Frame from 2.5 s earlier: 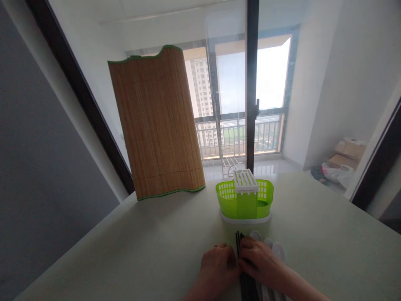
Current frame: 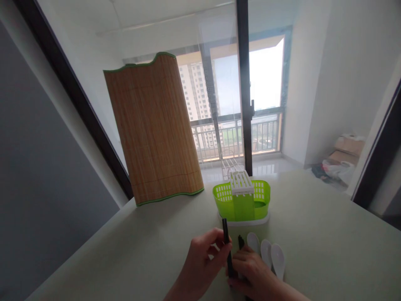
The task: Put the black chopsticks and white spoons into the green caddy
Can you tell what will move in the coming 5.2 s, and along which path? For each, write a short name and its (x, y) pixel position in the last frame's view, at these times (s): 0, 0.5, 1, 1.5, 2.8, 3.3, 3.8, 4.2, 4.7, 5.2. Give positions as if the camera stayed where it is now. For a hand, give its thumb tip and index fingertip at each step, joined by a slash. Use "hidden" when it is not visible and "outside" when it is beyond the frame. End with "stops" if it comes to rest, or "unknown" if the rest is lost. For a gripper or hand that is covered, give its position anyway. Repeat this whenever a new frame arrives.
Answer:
pair of black chopsticks: (228, 250) (206, 174) (229, 182) stops
pair of black chopsticks: hidden hidden hidden hidden (200, 256) (228, 239) (234, 250) (199, 181) (221, 183) (227, 182)
left hand: (231, 245)/(232, 248) (205, 168)/(204, 167) (230, 177)/(231, 178) (229, 197)/(231, 200) (205, 245)/(212, 245) (230, 236)/(235, 236) (234, 247)/(241, 246) (194, 178)/(193, 173) (220, 175)/(220, 174) (226, 174)/(227, 173)
right hand: (231, 285)/(231, 280) (238, 261)/(232, 261) (236, 266)/(238, 268) (235, 270)/(237, 272) (242, 269)/(231, 267) (232, 276)/(226, 251) (231, 279)/(227, 274) (238, 267)/(226, 252) (227, 268)/(230, 265) (227, 269)/(235, 269)

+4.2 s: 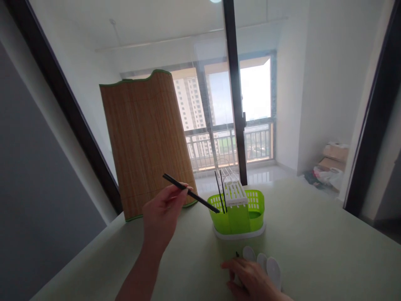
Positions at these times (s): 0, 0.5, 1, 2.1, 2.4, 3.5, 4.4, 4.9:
pair of black chopsticks: (191, 194) (215, 194) (221, 193) hidden hidden hidden hidden hidden
pair of black chopsticks: (241, 276) (241, 276) (241, 276) (241, 276) (229, 290) (224, 259) (193, 190) (214, 192)
left hand: (186, 191)/(185, 186) (214, 186)/(214, 185) (220, 185)/(221, 183) (226, 264)/(223, 278) (226, 274)/(224, 275) (228, 241)/(230, 238) (193, 187)/(191, 183) (214, 182)/(213, 182)
right hand: (234, 288)/(221, 271) (223, 289)/(226, 285) (223, 290)/(231, 289) (234, 287)/(237, 293) (233, 297)/(231, 300) (228, 294)/(225, 281) (228, 297)/(229, 293) unknown

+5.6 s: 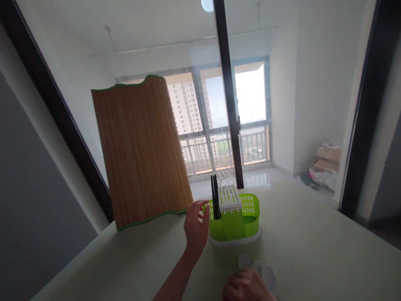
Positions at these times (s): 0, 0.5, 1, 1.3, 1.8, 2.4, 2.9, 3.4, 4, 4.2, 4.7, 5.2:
white spoon: (246, 265) (246, 265) (242, 266) (228, 259) (201, 207) (209, 205) (209, 206) (209, 206) (209, 206) (209, 206) hidden hidden
white spoon: (258, 270) (258, 270) (258, 270) (258, 270) (258, 270) (258, 270) (258, 270) (251, 276) (223, 265) (225, 272) (193, 209) (209, 206)
left hand: (208, 206)/(209, 202) (239, 260)/(239, 251) (239, 259)/(238, 266) (222, 241)/(224, 247) (186, 196)/(187, 192) (207, 196)/(207, 196) (215, 219)/(216, 220) (245, 263)/(246, 272) (214, 252)/(215, 251) (219, 266)/(222, 261) (192, 194)/(190, 192) (207, 197)/(205, 197)
right hand: (222, 292)/(231, 297) (226, 291)/(233, 296) (218, 298)/(231, 300) (222, 296)/(229, 299) (221, 294)/outside outside outside outside (229, 275)/(228, 268) (227, 278)/(236, 290) (228, 285)/(220, 271) (228, 295)/(219, 297)

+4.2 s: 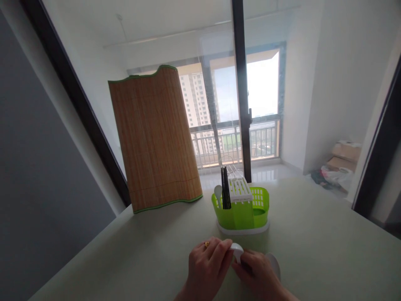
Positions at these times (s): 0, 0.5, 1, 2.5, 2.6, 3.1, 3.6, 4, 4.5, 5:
white spoon: (237, 254) (220, 190) (222, 195) hidden hidden hidden hidden hidden hidden hidden
white spoon: (274, 269) (274, 269) (274, 269) (280, 285) (278, 282) (234, 192) (221, 194) stops
left hand: (229, 250)/(232, 246) (206, 183)/(203, 182) (217, 188)/(215, 189) (241, 256)/(245, 260) (242, 258)/(245, 261) (244, 261)/(247, 262) (246, 262)/(248, 262) (246, 262)/(247, 262) (243, 261)/(246, 261) (240, 259)/(245, 261)
right hand: (235, 263)/(243, 274) (236, 268)/(229, 256) (235, 278)/(227, 278) (275, 258)/(276, 262) (272, 260)/(276, 268) (242, 175)/(247, 178) (222, 183)/(226, 188) (219, 185)/(221, 187) (255, 264)/(259, 271) (259, 224)/(256, 222)

